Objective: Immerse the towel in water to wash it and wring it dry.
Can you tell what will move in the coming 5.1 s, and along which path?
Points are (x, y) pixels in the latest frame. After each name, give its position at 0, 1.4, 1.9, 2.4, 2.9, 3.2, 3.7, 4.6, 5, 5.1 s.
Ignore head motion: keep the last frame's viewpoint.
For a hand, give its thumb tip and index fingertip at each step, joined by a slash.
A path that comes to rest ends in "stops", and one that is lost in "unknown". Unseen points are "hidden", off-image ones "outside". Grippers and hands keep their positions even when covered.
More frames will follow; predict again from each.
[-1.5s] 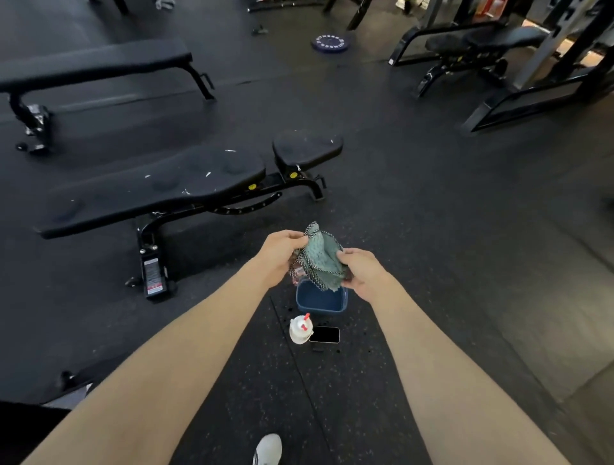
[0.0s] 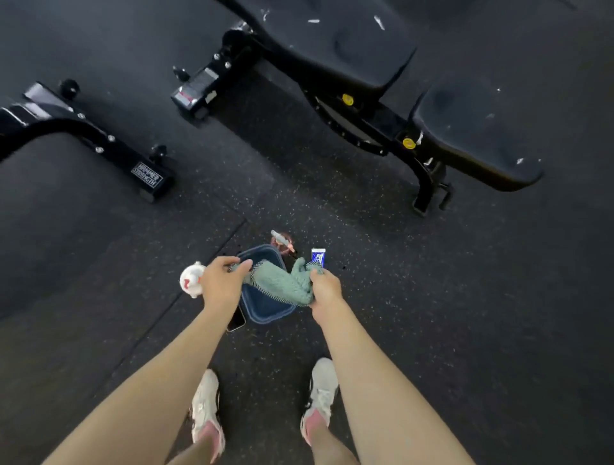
green towel with checkered trim: (281, 282) (272, 283) (271, 284) (270, 285) (270, 290) (273, 283) (272, 286) (269, 292) stops
left hand: (248, 262)/(238, 260) (266, 277)/(264, 276) (269, 264)/(271, 272) (258, 264)/(256, 266) (262, 280)/(259, 271) (272, 268)/(274, 275) (260, 265)/(262, 272) (260, 276)/(259, 269) (268, 273)/(264, 274) (263, 285)/(263, 279)
right hand: (310, 275)/(305, 271) (270, 280)/(269, 280) unknown

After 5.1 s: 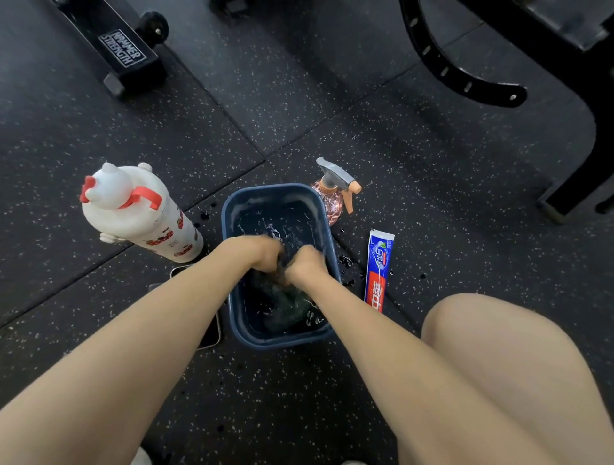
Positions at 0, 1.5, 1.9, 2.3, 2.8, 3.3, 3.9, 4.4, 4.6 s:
green towel with checkered trim: (283, 292) (280, 277) (280, 278) (287, 262) (277, 261) (267, 260) (276, 246) (277, 240) (280, 254)
left hand: (272, 268)/(274, 260) (291, 224)/(276, 218) (274, 249)/(279, 231) (303, 219)/(296, 239) (297, 208)/(290, 236) (280, 239)/(281, 236) (256, 238)/(250, 230) (267, 207)/(271, 210) (267, 220)/(265, 226)
right hand: (281, 272)/(287, 266) (285, 245)/(277, 268) (291, 271)/(278, 287) (294, 226)/(271, 244) (305, 242)/(288, 242) (269, 266)/(280, 248) (299, 215)/(284, 217) (294, 243)/(303, 239) (280, 246)/(291, 253)

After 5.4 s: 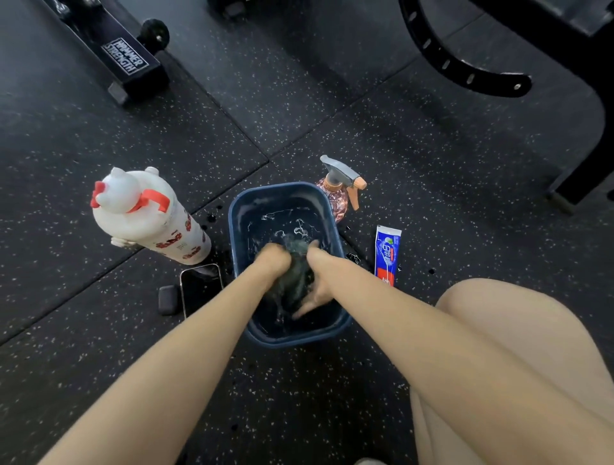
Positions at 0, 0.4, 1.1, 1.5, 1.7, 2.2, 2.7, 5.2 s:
green towel with checkered trim: (294, 275) (294, 271) (294, 264) (303, 275) (296, 251) (300, 256) (304, 261) (292, 280)
left hand: (290, 254)/(286, 253) (317, 228)/(318, 253) (277, 216)/(281, 234) (300, 241)/(285, 228) (291, 251)/(271, 239) (309, 236)/(307, 248) (291, 220)/(297, 234) (289, 212)/(282, 236)
right hand: (304, 242)/(293, 282) (308, 235)/(288, 239) (286, 244)/(280, 249) (299, 252)/(304, 231) (299, 258)/(300, 254) (309, 252)/(284, 267) (297, 239)/(290, 245) (284, 260)/(279, 275)

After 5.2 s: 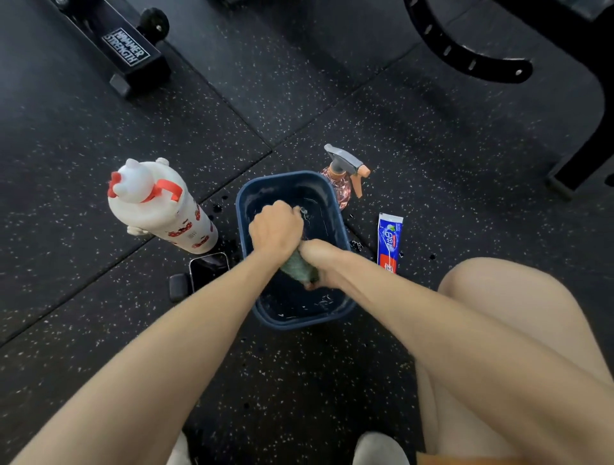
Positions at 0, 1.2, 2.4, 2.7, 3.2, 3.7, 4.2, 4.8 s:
green towel with checkered trim: (298, 267) (300, 202) (306, 172) (291, 189) (303, 171) (312, 155) (308, 159) (317, 154)
left hand: (294, 201)/(288, 224) (280, 203)/(287, 161) (256, 140)/(277, 142) (262, 138)/(273, 142) (266, 125)/(268, 117) (280, 114)/(262, 111) (308, 93)/(304, 118) (314, 113)/(312, 89)
right hand: (291, 247)/(286, 261) (322, 156)/(317, 162) (319, 150)/(312, 149) (277, 188)/(302, 166) (336, 149)/(335, 143) (356, 121)/(353, 121) (319, 108)/(323, 102) (325, 109)/(326, 92)

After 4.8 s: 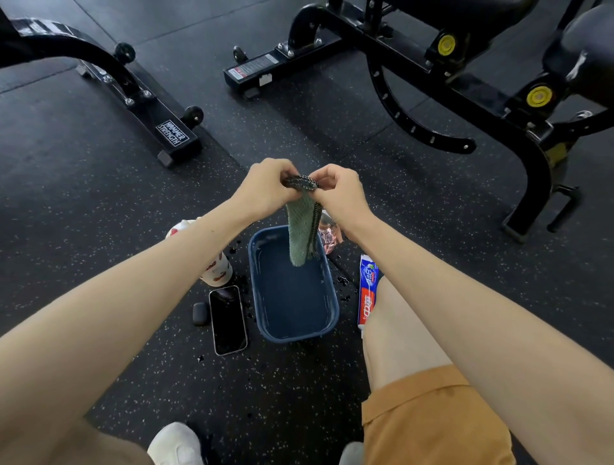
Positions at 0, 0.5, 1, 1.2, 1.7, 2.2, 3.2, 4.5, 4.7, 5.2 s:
green towel with checkered trim: (302, 219) (299, 224) (300, 211) (296, 216) (291, 237) (308, 254) (307, 239) (301, 267) (307, 269) hidden
left hand: (300, 195)/(299, 181) (308, 177)/(306, 179) (292, 190)/(309, 179) (283, 181)/(292, 166) (269, 194)/(274, 182) (283, 241)/(312, 225) (299, 245)/(311, 235) (301, 252)/(304, 260) (291, 285)/(314, 245) (289, 281)/(288, 281)
right hand: (306, 192)/(306, 184) (306, 202)/(312, 173) (286, 224)/(283, 211) (284, 241)/(283, 235) (287, 255)/(286, 259) (296, 255)/(289, 249) (292, 267)/(286, 250) (300, 286)/(305, 280) (296, 291)/(299, 282) (301, 290)/(297, 291)

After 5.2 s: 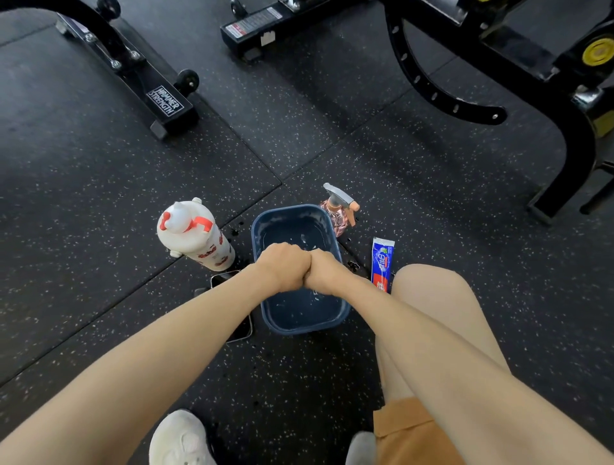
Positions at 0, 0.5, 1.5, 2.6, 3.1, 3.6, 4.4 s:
left hand: (296, 269)/(295, 269) (293, 295)/(296, 280) (291, 284)/(292, 285) (283, 283)/(290, 274) (286, 282)/(292, 272) (296, 295)/(288, 277) (291, 255)/(300, 244)
right hand: (309, 279)/(305, 280) (305, 265)/(289, 236) (307, 276)/(303, 275) (307, 302)/(311, 287) (293, 248)/(266, 215) (296, 258)/(275, 242) (309, 244)/(300, 254)

